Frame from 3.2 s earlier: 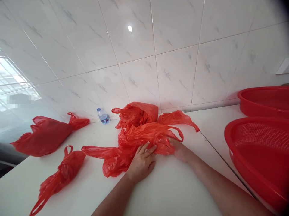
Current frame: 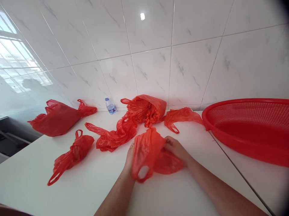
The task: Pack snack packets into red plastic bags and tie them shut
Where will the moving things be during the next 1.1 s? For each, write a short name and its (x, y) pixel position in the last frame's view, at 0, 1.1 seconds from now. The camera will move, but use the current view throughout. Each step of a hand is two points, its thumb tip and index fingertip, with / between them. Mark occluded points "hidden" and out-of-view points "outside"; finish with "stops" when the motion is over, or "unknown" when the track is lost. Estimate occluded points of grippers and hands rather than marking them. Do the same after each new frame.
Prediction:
right hand: (162, 145)/(163, 145) (165, 139)/(161, 140)

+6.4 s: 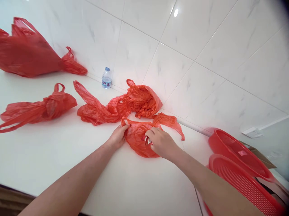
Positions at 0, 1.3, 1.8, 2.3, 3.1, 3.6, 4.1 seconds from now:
red plastic bag: (141, 140) (146, 140) (146, 140) (146, 140) (145, 139) (145, 139) (154, 136)
left hand: (131, 126)/(131, 124) (131, 125)/(132, 124) (131, 125)/(132, 125) (132, 125)/(133, 125) (133, 124)/(134, 124) (135, 124)/(137, 123) (132, 123)/(130, 121)

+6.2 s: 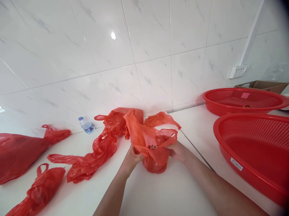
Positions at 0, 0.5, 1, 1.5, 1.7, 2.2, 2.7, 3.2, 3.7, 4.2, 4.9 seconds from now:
red plastic bag: (154, 147) (142, 152) (145, 161) (146, 177) (145, 169) (145, 170) (147, 182) (149, 182) (147, 185) (149, 184) (150, 183)
left hand: (146, 155)/(143, 142) (123, 156)/(125, 152) (122, 160)/(130, 159) (139, 169)/(143, 157) (128, 157)/(131, 154) (127, 156)/(132, 155) unknown
right hand: (163, 144)/(157, 138) (172, 134)/(163, 130) (161, 141)/(159, 141) (145, 154)/(145, 157) (155, 143)/(155, 142) (155, 142)/(148, 155) (144, 154)/(150, 163) (146, 153)/(144, 158) (144, 166)/(143, 156) (149, 161)/(148, 160) (148, 158)/(149, 152)

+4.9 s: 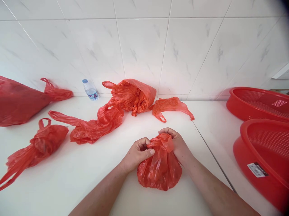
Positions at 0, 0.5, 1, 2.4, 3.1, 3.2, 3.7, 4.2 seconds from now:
red plastic bag: (159, 164) (160, 164) (159, 162) (148, 146) (61, 151) (53, 158) (53, 149) (53, 159)
red plastic bag: (87, 130) (87, 130) (87, 130) (87, 130) (87, 130) (87, 130) (87, 130) (97, 124)
left hand: (154, 151)/(150, 150) (153, 150)/(150, 150) (149, 146)/(146, 147) (140, 139)/(139, 140) (47, 150)/(43, 148) (38, 157)/(32, 154) (71, 148)/(49, 133) (111, 123)/(102, 119)
right hand: (160, 140)/(160, 134) (160, 141)/(160, 136) (171, 131)/(169, 128) (159, 136)/(158, 134) (159, 133)/(159, 137) stops

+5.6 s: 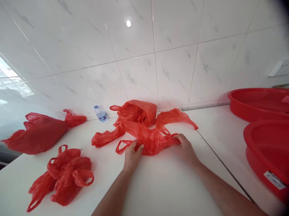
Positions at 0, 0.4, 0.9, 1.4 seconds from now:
red plastic bag: (147, 139) (144, 135) (144, 139) (156, 144)
left hand: (142, 144)/(141, 142) (127, 139)/(129, 138) (148, 150)/(152, 145) unknown
right hand: (175, 142)/(173, 141) (189, 131)/(190, 139) (151, 163)/(154, 154) (173, 142)/(176, 145)

